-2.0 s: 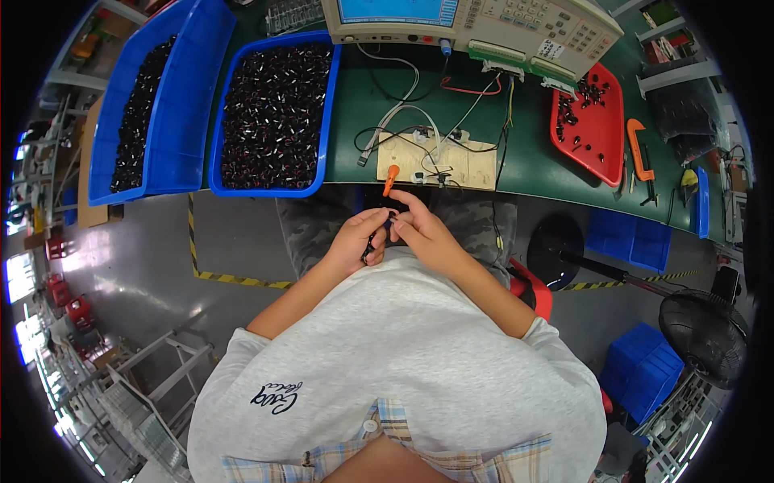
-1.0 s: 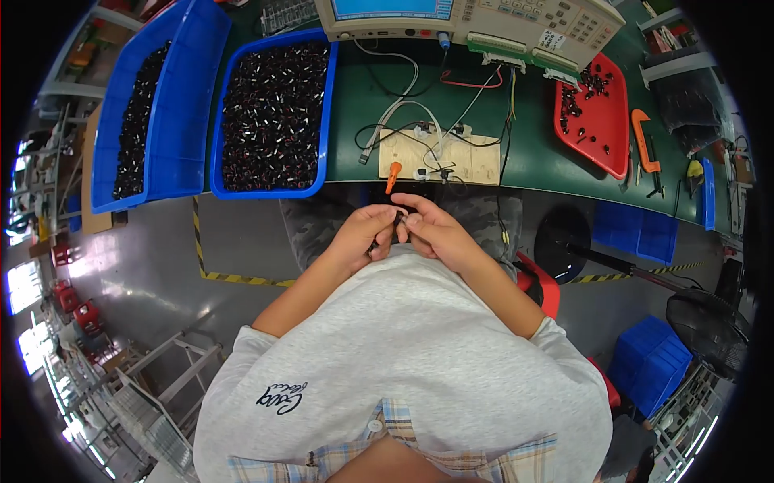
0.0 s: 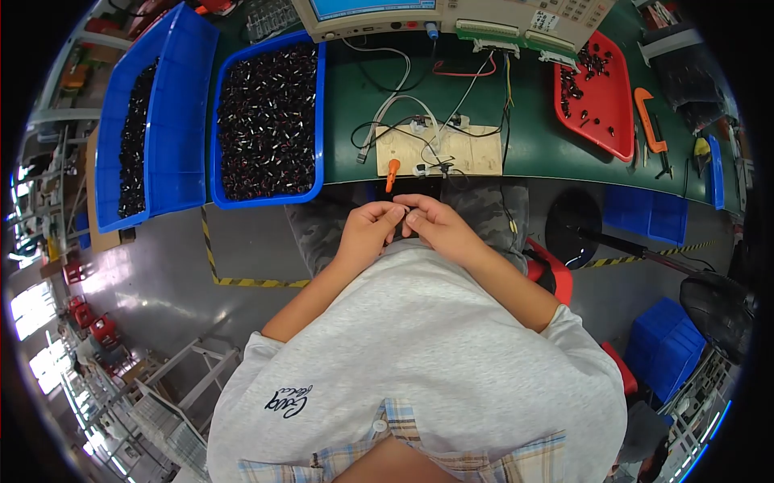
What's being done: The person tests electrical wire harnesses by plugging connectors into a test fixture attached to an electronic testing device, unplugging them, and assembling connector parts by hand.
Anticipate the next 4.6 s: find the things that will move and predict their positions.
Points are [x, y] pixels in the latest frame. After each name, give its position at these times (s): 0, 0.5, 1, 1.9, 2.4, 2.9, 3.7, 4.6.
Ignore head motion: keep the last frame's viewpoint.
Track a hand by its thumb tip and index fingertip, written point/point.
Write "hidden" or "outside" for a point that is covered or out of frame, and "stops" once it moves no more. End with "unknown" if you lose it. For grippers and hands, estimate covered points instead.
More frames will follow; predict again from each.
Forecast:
small beige test plug: [409, 213] [425, 188] [422, 192] [422, 191] [423, 200] [424, 200] [417, 221] [408, 225]
small black connector: [406, 210] [424, 177] [421, 178] [421, 179] [421, 180] [420, 181] hidden hidden
left hand: [399, 209]/[406, 216] [380, 214]/[390, 206] [375, 200]/[393, 206] [384, 209]/[397, 205] [367, 195]/[377, 219] [369, 194]/[376, 221] [388, 202]/[404, 222] [394, 216]/[395, 225]
right hand: [408, 216]/[396, 203] [425, 187]/[417, 189] [424, 188]/[415, 190] [425, 188]/[416, 192] [426, 183]/[415, 188] [427, 183]/[415, 187] [397, 226]/[392, 216] [411, 228]/[393, 207]

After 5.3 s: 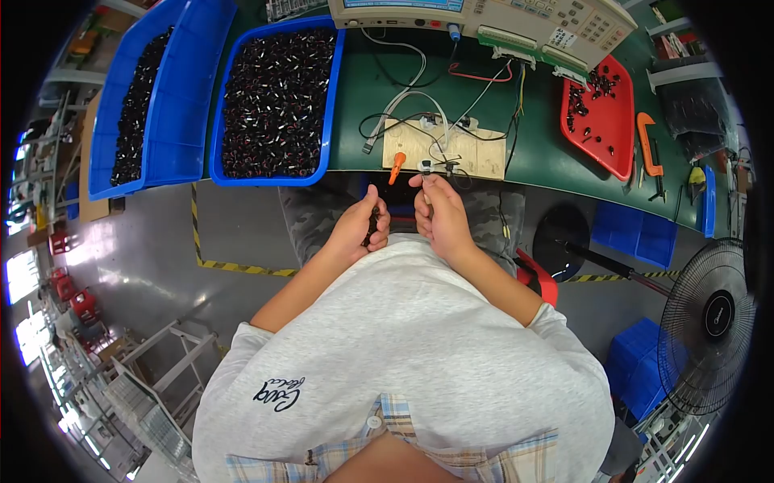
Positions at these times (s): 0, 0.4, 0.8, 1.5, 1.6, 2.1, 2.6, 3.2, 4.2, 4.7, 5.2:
small beige test plug: [426, 197] [430, 198] [429, 196] [428, 193] [427, 193] [428, 195] [427, 194] hidden [398, 226] [425, 187] [430, 192]
left hand: [370, 186]/[381, 212] [363, 185]/[369, 218] [366, 184]/[373, 210] [363, 184]/[369, 211] [363, 184]/[368, 212] [370, 186]/[372, 213] [369, 186]/[370, 212] [369, 183]/[373, 207] [385, 194]/[383, 219] [379, 204]/[385, 201] [376, 191]/[388, 200]
right hand: [427, 183]/[414, 186] [431, 184]/[420, 187] [429, 182]/[419, 186] [432, 176]/[419, 183] [431, 176]/[418, 183] [428, 178]/[420, 183] [428, 179]/[420, 184] [413, 201]/[414, 185] [393, 231]/[392, 190] [426, 183]/[415, 185] [431, 184]/[419, 184]

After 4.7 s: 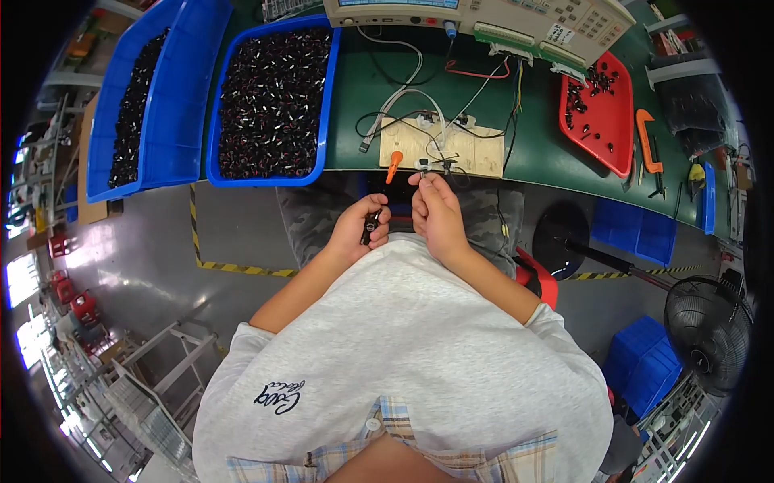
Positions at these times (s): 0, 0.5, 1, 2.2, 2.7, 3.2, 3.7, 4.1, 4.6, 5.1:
small beige test plug: [422, 186] [427, 190] [425, 195] [425, 193] [408, 203] [392, 214] [395, 218] [425, 188] stops
small black connector: hidden hidden hidden hidden hidden [386, 206] [395, 211] [424, 173] stops
left hand: [377, 203]/[383, 200] [373, 190]/[386, 199] [372, 192]/[383, 200] [372, 188]/[382, 212] [372, 188]/[384, 207] [377, 190]/[386, 213] [387, 200]/[389, 218] [364, 191]/[378, 208] [378, 193]/[392, 199] [370, 186]/[383, 212]
right hand: [423, 182]/[413, 184] [428, 182]/[416, 182] [427, 179]/[416, 182] [427, 177]/[419, 184] [417, 193]/[416, 183] [394, 221]/[385, 194] [392, 219]/[379, 200] [426, 182]/[415, 186] stops

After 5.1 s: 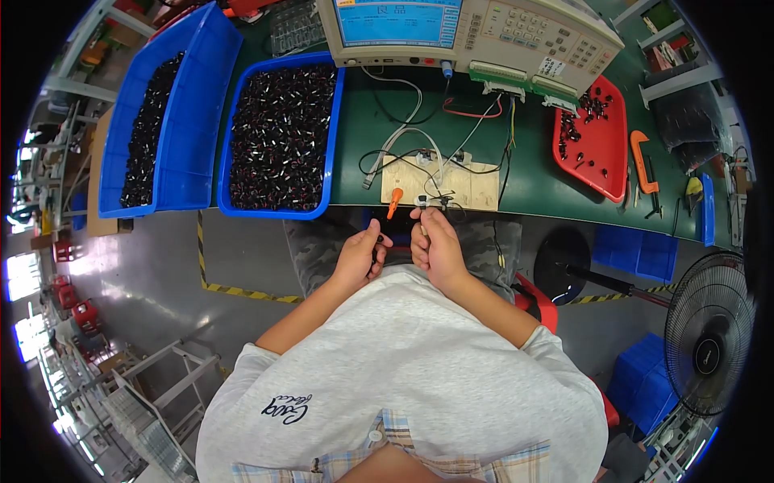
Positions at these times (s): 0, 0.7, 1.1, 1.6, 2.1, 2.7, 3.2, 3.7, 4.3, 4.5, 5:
small beige test plug: [423, 227] [396, 249] [394, 253] [408, 240] [422, 227] [425, 228] hidden hidden hidden hidden hidden
small black connector: hidden hidden [386, 249] [404, 230] [422, 209] [423, 210] hidden hidden hidden hidden hidden
left hand: [372, 221]/[385, 245] [371, 221]/[378, 247] [376, 225]/[381, 252] [360, 217]/[379, 245] [360, 218]/[372, 241] [384, 247]/[384, 264] [388, 282]/[382, 291] [368, 250]/[362, 266] [359, 212]/[385, 230] [360, 212]/[385, 231] [365, 211]/[378, 232]
right hand: [425, 213]/[414, 218] [393, 254]/[385, 239] [391, 258]/[385, 232] [416, 224]/[407, 226] [423, 216]/[415, 219] [425, 215]/[416, 217] unknown

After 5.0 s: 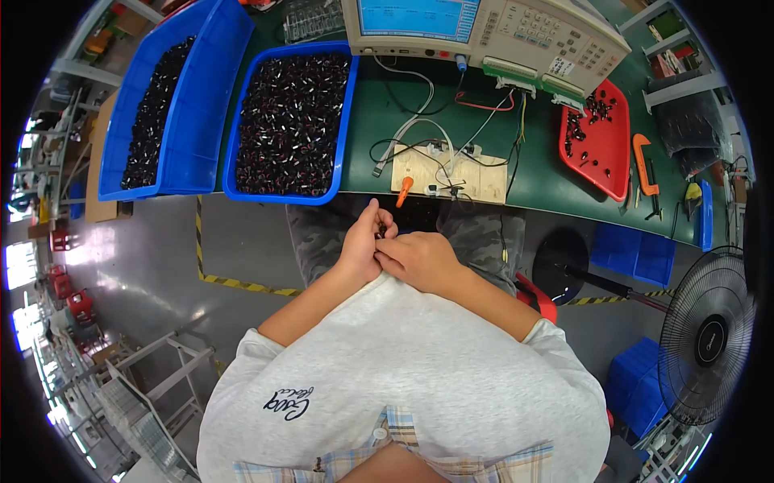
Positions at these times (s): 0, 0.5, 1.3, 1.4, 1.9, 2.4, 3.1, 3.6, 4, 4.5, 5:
bunch of small black connectors: [381, 233] [382, 243] [386, 247] [386, 248] [388, 250] [388, 246] [381, 251] hidden hidden hidden hidden
small beige test plug: hidden [420, 226] [411, 225] [415, 223] [435, 214] [433, 217] [419, 228] [412, 236] [421, 228] [432, 218] [434, 220]
small black connector: hidden hidden [404, 223] [408, 227] [433, 198] [432, 199] hidden hidden hidden hidden hidden
left hand: [375, 199]/[387, 220] [391, 210]/[400, 233] [396, 215]/[416, 222] [401, 218]/[420, 226] [397, 223]/[409, 220] [397, 222]/[409, 223] [387, 210]/[401, 223] [404, 223]/[410, 234] [387, 267]/[400, 246] outside/[471, 473] [424, 282]/[430, 281]
right hand: [383, 258]/[381, 247] [406, 227]/[400, 215] [416, 232]/[399, 206] [417, 234]/[400, 209] [437, 205]/[425, 207] [437, 203]/[426, 205] [420, 232]/[417, 209] [409, 239]/[403, 214] [437, 206]/[424, 209] stops

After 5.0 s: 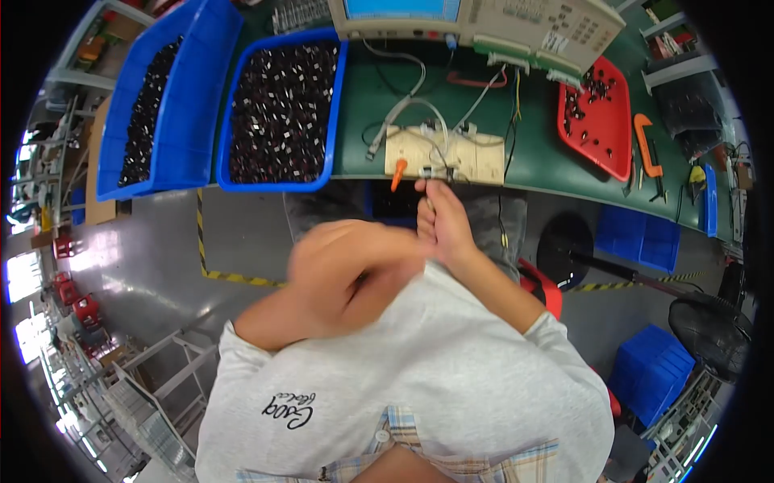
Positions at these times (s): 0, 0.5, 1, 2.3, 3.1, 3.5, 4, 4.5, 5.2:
small beige test plug: [429, 202] [423, 209] [417, 216] hidden [430, 200] [430, 199] hidden hidden hidden
left hand: [410, 259]/[417, 258] [385, 199]/[405, 216] [392, 200]/[405, 220] [407, 206]/[408, 221] outside outside outside [380, 193]/[400, 193] [388, 195]/[404, 207]
right hand: [430, 185]/[418, 190] [391, 241]/[393, 229] [400, 220]/[405, 214] [415, 218]/[398, 199] [433, 183]/[420, 186] [434, 181]/[420, 185] [414, 194]/[409, 189] [386, 231]/[388, 219] [396, 232]/[398, 222]

